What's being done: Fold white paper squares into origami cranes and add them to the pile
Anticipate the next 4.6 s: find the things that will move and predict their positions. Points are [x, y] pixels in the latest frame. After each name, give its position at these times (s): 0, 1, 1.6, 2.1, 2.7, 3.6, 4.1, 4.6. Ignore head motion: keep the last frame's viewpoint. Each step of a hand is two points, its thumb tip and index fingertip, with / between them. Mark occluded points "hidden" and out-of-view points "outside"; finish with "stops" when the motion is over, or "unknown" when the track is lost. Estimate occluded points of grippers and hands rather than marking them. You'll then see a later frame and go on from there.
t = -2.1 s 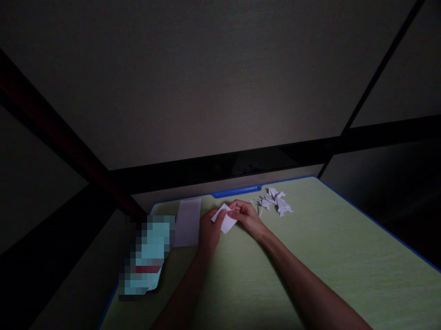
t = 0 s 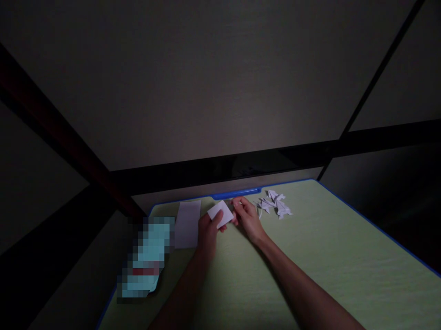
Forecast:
right hand: [232, 202]/[232, 206] [227, 218]/[226, 208] [227, 210]/[227, 212] [227, 207]/[229, 209] [229, 206]/[232, 211] [226, 206]/[230, 217] [227, 206]/[233, 216] [228, 206]/[234, 215]

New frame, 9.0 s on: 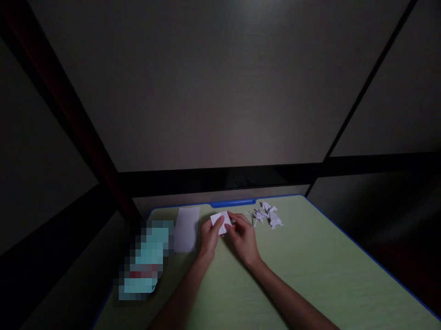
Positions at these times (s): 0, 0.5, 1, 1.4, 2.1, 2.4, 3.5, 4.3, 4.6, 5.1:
partly folded white paper square: [221, 223] [240, 243] [247, 245] [244, 240] [245, 241] [244, 241] [243, 238] stops
left hand: [226, 216]/[226, 218] [247, 238]/[245, 240] [252, 251]/[247, 251] [250, 244]/[246, 245] [246, 238]/[247, 245] [248, 240]/[246, 246] [244, 238]/[241, 249] [247, 241]/[243, 250] [246, 238]/[243, 244] [246, 240]/[241, 249]
right hand: [227, 225]/[224, 212] [246, 245]/[247, 240] [254, 238]/[258, 246] [250, 238]/[253, 241] [250, 242]/[253, 243] [250, 242]/[251, 245] [249, 246]/[247, 247] [249, 249]/[249, 252] [246, 247]/[248, 245] [246, 245]/[251, 255]

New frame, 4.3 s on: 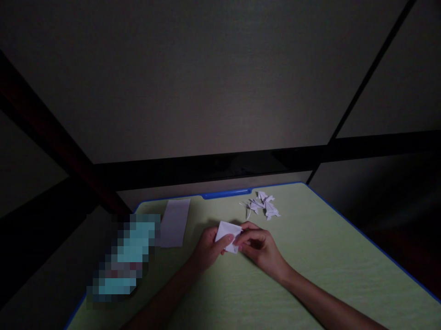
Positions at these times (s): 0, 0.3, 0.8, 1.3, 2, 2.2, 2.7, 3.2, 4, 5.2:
partly folded white paper square: [229, 237] [226, 233] [228, 236] [233, 242] [229, 236] [226, 233] [237, 248] [231, 236] [229, 236] [226, 235]
left hand: [234, 237]/[231, 245] [234, 233]/[230, 240] [234, 235]/[229, 245] [240, 242]/[240, 243] [232, 233]/[226, 237] [227, 229]/[224, 232] [239, 241]/[231, 250] [234, 232]/[233, 236] [235, 238]/[235, 240] [234, 235]/[232, 239]
right hand: [236, 246]/[236, 249] [232, 244]/[236, 241] [232, 242]/[240, 252] [239, 243]/[249, 256] [234, 236]/[241, 249] [232, 240]/[240, 245] [236, 233]/[243, 240] [236, 237]/[244, 231] [239, 237]/[235, 238] [235, 236]/[238, 234]

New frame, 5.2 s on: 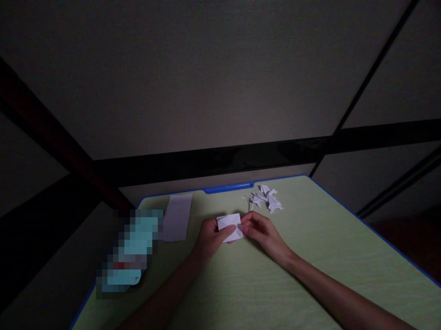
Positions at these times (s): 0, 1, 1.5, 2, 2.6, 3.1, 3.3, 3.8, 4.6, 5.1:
partly folded white paper square: [230, 227] [230, 227] [231, 230] [237, 236] [235, 237] [236, 231] [235, 236] [229, 230] [235, 233] [243, 233]
left hand: [238, 228]/[236, 232] [237, 227]/[234, 235] [239, 232]/[236, 234] [238, 234]/[233, 238] [238, 228]/[234, 242] [237, 229]/[236, 233] [240, 228]/[233, 238] [231, 220]/[231, 229] [233, 225]/[233, 224] [235, 226]/[234, 228]
right hand: [239, 228]/[242, 227] [242, 222]/[243, 232] [236, 227]/[244, 238] [241, 231]/[251, 244] [238, 230]/[246, 243] [245, 224]/[249, 225] [243, 226]/[244, 224] [239, 238]/[236, 230] [238, 232]/[239, 233] [240, 235]/[239, 225]

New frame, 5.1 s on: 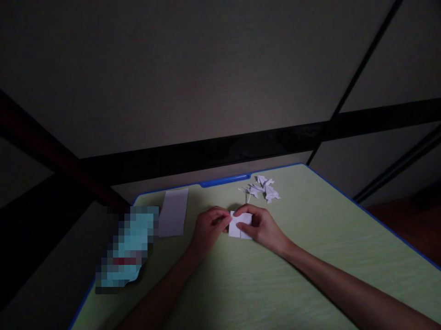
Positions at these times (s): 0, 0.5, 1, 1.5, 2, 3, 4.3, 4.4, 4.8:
partly folded white paper square: [240, 225] [240, 227] [240, 227] [241, 230] [243, 228] [240, 230] [226, 228] [228, 231] [235, 231]
left hand: [231, 218]/[231, 219] [230, 218]/[231, 221] [232, 220]/[231, 221] [234, 221]/[226, 214] [235, 223]/[230, 231] [235, 218]/[230, 230] [228, 214]/[225, 222] [229, 215]/[227, 224] [233, 218]/[233, 225]
right hand: [237, 227]/[235, 216] [236, 227]/[233, 218] [232, 225]/[236, 219] [233, 228]/[236, 223] [235, 223]/[238, 217] [233, 226]/[236, 219] [232, 227]/[229, 226] [232, 225]/[231, 228] [235, 217]/[237, 222]

